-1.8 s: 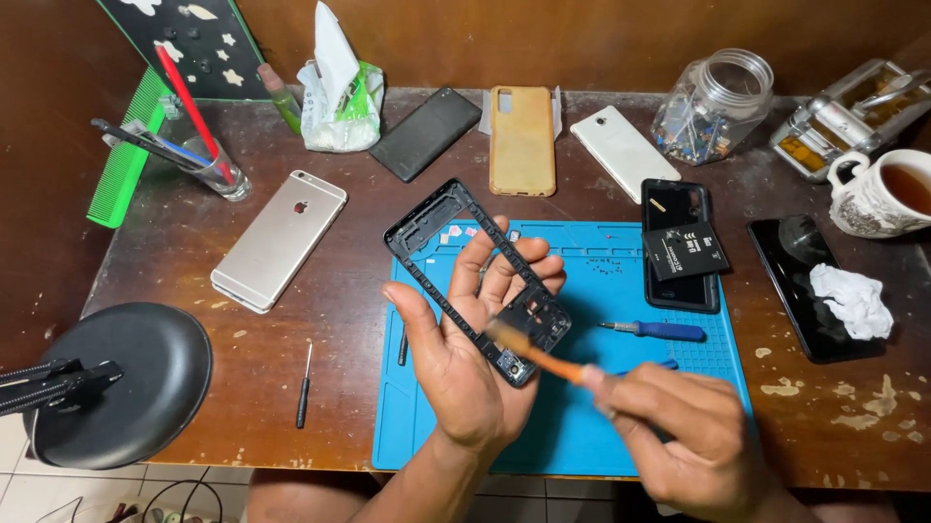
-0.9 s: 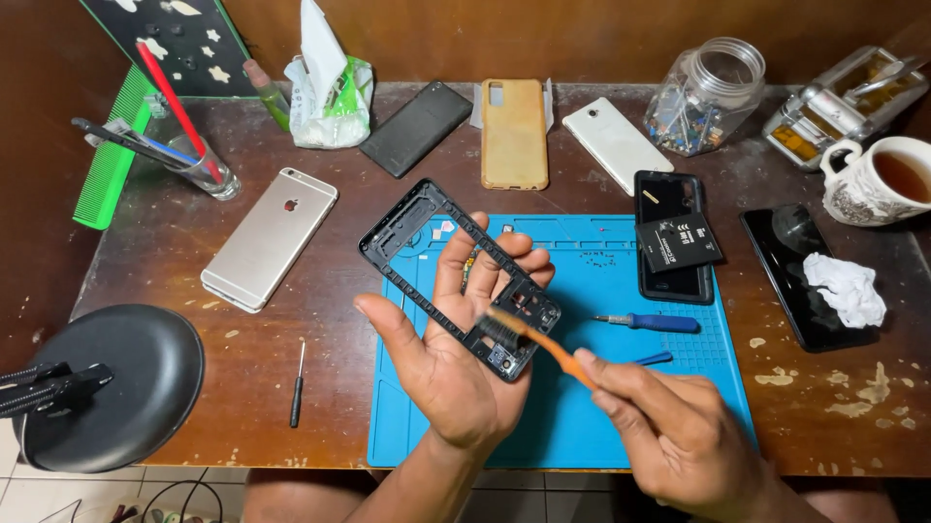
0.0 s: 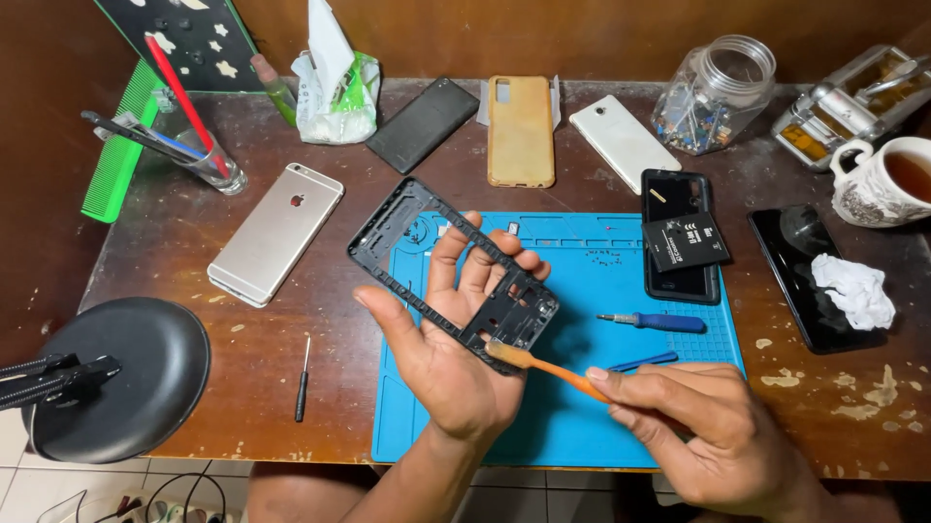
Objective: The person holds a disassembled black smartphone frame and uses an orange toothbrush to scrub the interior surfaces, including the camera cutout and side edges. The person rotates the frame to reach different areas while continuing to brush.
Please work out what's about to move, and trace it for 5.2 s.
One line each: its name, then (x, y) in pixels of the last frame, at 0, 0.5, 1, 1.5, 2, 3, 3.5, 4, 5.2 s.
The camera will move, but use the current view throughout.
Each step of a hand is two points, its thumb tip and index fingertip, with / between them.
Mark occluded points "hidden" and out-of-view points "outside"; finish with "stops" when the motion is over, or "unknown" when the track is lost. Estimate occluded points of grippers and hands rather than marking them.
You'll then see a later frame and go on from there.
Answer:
black smartphone frame: (454, 275) (451, 271) (454, 275) (458, 280) (460, 279) (480, 280) (460, 273) (505, 276) (552, 298)
orange toothbrush: (589, 386) (597, 394) (608, 393) (614, 387) (615, 393) (652, 334) (611, 346) (639, 319) (698, 318)
left hand: (360, 298)/(470, 228) (365, 307)/(477, 233) (373, 318)/(473, 237) (378, 325)/(478, 241) (382, 315)/(484, 242) (394, 295)/(509, 245) (384, 300)/(472, 240) (431, 266)/(527, 234) (501, 255)/(585, 274)
right hand: (614, 410)/(599, 386) (624, 414)/(604, 386) (639, 417)/(615, 390) (648, 411)/(625, 387) (645, 417)/(624, 384) (678, 345)/(664, 325) (637, 357)/(615, 347) (654, 323)/(644, 312) (705, 311)/(716, 315)

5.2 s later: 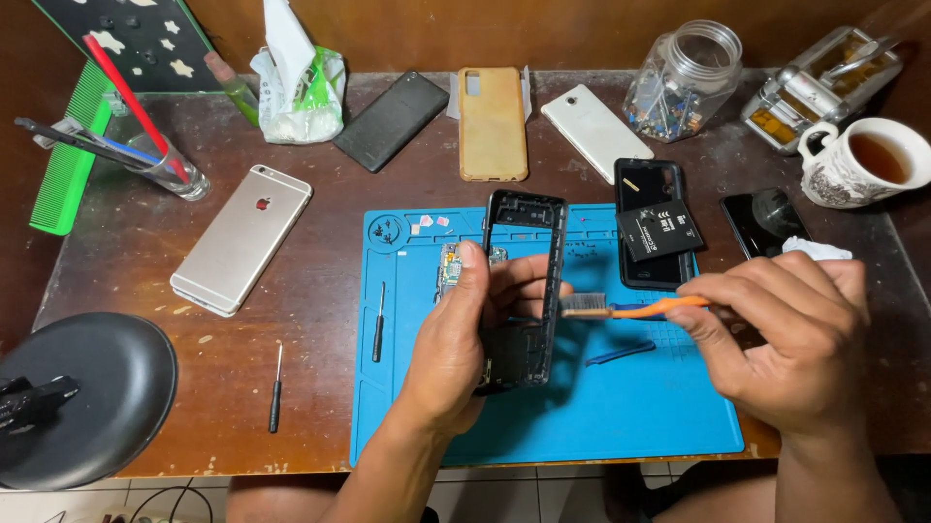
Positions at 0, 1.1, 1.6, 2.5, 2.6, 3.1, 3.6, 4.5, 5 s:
black smartphone frame: (521, 291) (519, 289) (524, 290) (535, 299) (539, 300) (541, 303) (553, 314) (509, 296) (406, 273)
orange toothbrush: (666, 305) (654, 315) (648, 337) (659, 315) (687, 280) (675, 304) (767, 265) (637, 292) (561, 368)
left hand: (467, 249)/(555, 265) (470, 250)/(556, 267) (466, 250)/(557, 270) (485, 258)/(571, 275) (494, 258)/(578, 261) (495, 262)/(573, 262) (508, 267)/(592, 274) (528, 352)/(486, 222) (314, 288)/(439, 196)
right hand: (672, 298)/(684, 302) (656, 305)/(674, 315) (643, 328)/(659, 329) (669, 304)/(684, 302) (693, 274)/(714, 274) (676, 293)/(691, 292) (783, 257)/(765, 256) (591, 328)/(609, 350) (571, 379)/(566, 378)

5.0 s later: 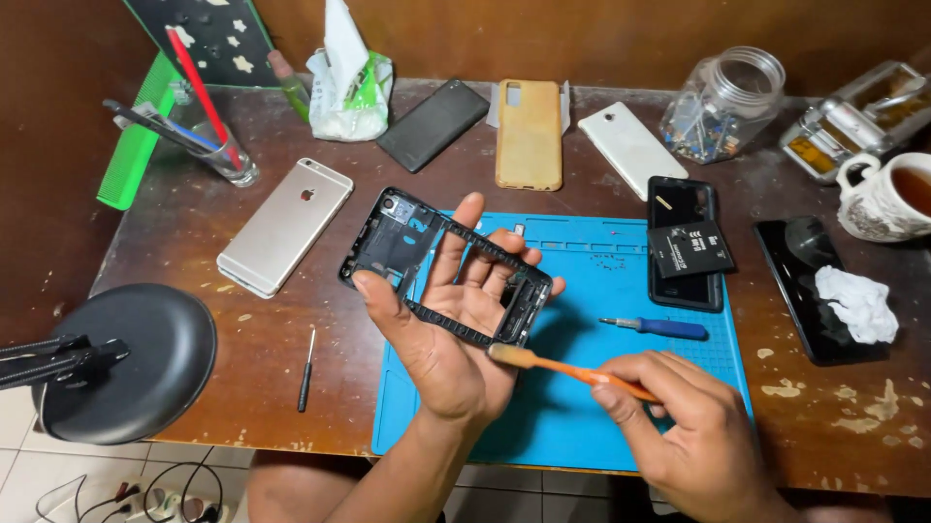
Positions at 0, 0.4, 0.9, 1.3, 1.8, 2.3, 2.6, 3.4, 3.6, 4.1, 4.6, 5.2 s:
black smartphone frame: (445, 273) (443, 276) (452, 277) (457, 278) (462, 277) (462, 284) (459, 286) (465, 289) (469, 292) (475, 294) (478, 297) (482, 297)
orange toothbrush: (589, 376) (597, 365) (638, 343) (629, 345) (643, 334) (639, 325) (638, 327) (645, 344) (653, 345) (654, 357) (663, 346) (658, 354)
left hand: (359, 283)/(480, 201) (362, 295)/(484, 212) (361, 279)/(491, 214) (371, 266)/(496, 216) (379, 264)/(501, 219) (389, 277)/(495, 229) (385, 289)/(486, 227) (392, 300)/(499, 235) (397, 297)/(502, 238) (400, 302)/(508, 241) (409, 310)/(515, 245) (401, 292)/(518, 239)
right hand: (600, 388)/(593, 386) (608, 370)/(607, 374) (642, 348)/(639, 348) (637, 348)/(638, 356) (655, 337)/(657, 336) (658, 325)/(667, 331) (662, 330)/(665, 336) (661, 351)/(665, 357) (670, 351)/(673, 355) (674, 364)/(678, 372) (685, 352)/(680, 356) (680, 361)/(687, 375)

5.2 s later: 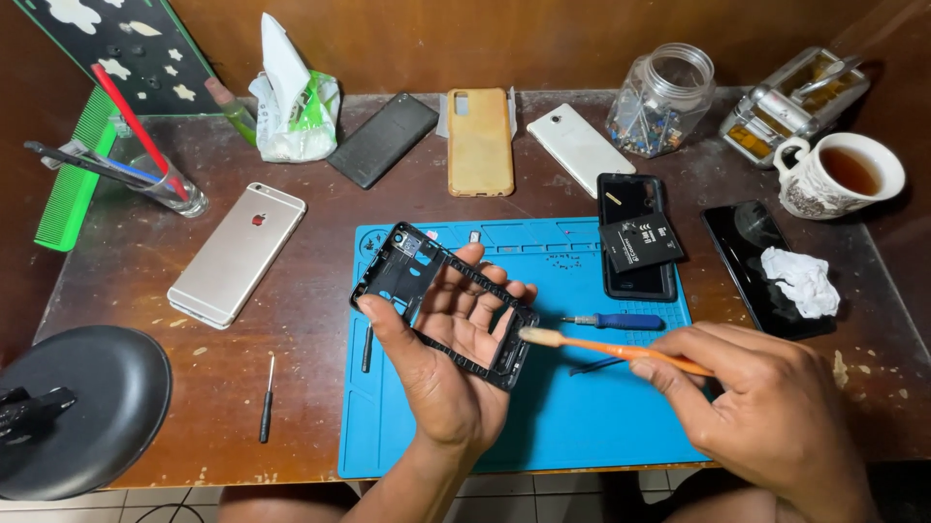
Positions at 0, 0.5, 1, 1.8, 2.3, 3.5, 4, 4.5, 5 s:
black smartphone frame: (445, 307) (449, 306) (451, 310) (470, 316) (497, 328) (430, 308) (424, 308) (493, 328) (456, 301)
orange toothbrush: (621, 352) (616, 333) (606, 333) (588, 337) (591, 340) (602, 347) (571, 349) (584, 330) (630, 318)
left hand: (362, 307)/(479, 247) (374, 309)/(483, 253) (380, 319)/(476, 258) (415, 330)/(470, 254) (472, 380)/(494, 266) (357, 332)/(414, 236) (352, 322)/(423, 238) (447, 345)/(497, 262) (375, 300)/(475, 243)
right hand: (642, 357)/(651, 370) (643, 338)/(648, 349) (630, 342)/(633, 348) (600, 348)/(609, 339) (606, 351)/(613, 339) (617, 365)/(613, 352) (591, 363)/(582, 345) (600, 354)/(598, 325) (642, 334)/(633, 310)

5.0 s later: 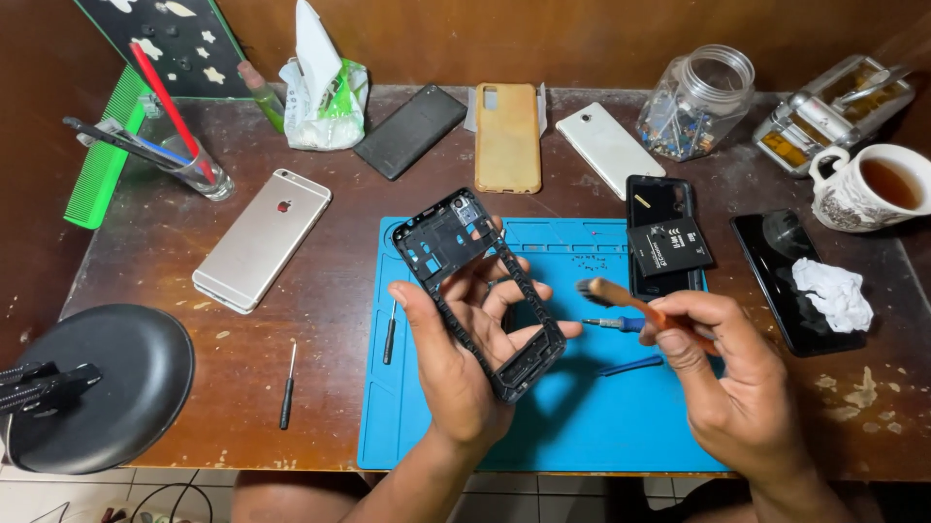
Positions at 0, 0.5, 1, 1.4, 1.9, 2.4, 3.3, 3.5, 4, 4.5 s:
black smartphone frame: (479, 293) (486, 292) (434, 305) (475, 327) (457, 318) (461, 315) (456, 322) (483, 329) (448, 309) (458, 317)
orange toothbrush: (653, 318) (643, 317) (584, 356) (584, 353) (587, 356) (584, 348) (585, 357) (585, 355) (590, 361) (592, 348)
left hand: (399, 289)/(498, 236) (414, 287)/(508, 231) (363, 347)/(447, 257) (431, 391)/(486, 294) (380, 353)/(453, 261) (393, 346)/(462, 268) (382, 351)/(461, 271) (409, 351)/(481, 280) (371, 337)/(448, 257) (380, 344)/(462, 267)
right hand: (665, 334)/(656, 310) (651, 329)/(646, 313) (596, 384)/(590, 364) (601, 387)/(594, 357) (601, 384)/(594, 356) (595, 363)/(585, 352) (606, 369)/(585, 360) (613, 364)/(588, 358) (613, 368)/(597, 363) (609, 374)/(598, 344)

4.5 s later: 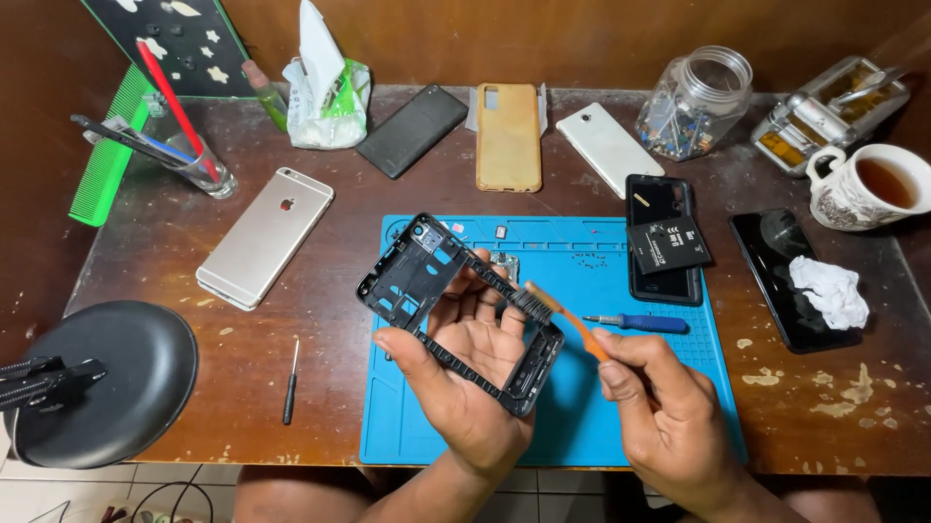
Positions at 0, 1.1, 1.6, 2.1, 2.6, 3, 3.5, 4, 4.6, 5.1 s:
black smartphone frame: (461, 314) (463, 315) (474, 317) (464, 305) (511, 311) (561, 332) (567, 334) (555, 326) (566, 330) (563, 328)
orange toothbrush: (594, 346) (590, 349) (592, 348) (631, 330) (628, 332) (681, 339) (696, 356) (691, 368) (704, 367) (725, 356)
left hand: (384, 341)/(465, 265) (385, 326)/(464, 261) (397, 328)/(471, 267) (395, 319)/(462, 255) (451, 291)/(536, 266) (527, 271)/(599, 318) (531, 268)/(603, 328) (519, 264)/(591, 314) (532, 277)/(598, 314) (520, 273)/(601, 314)
right hand: (610, 372)/(599, 342) (611, 359)/(593, 352) (613, 358)/(598, 360) (635, 349)/(639, 323) (633, 335)/(627, 331) (666, 343)/(667, 332) (658, 370)/(661, 370) (658, 383)/(660, 376) (653, 366)/(662, 367) (688, 336)/(684, 349)

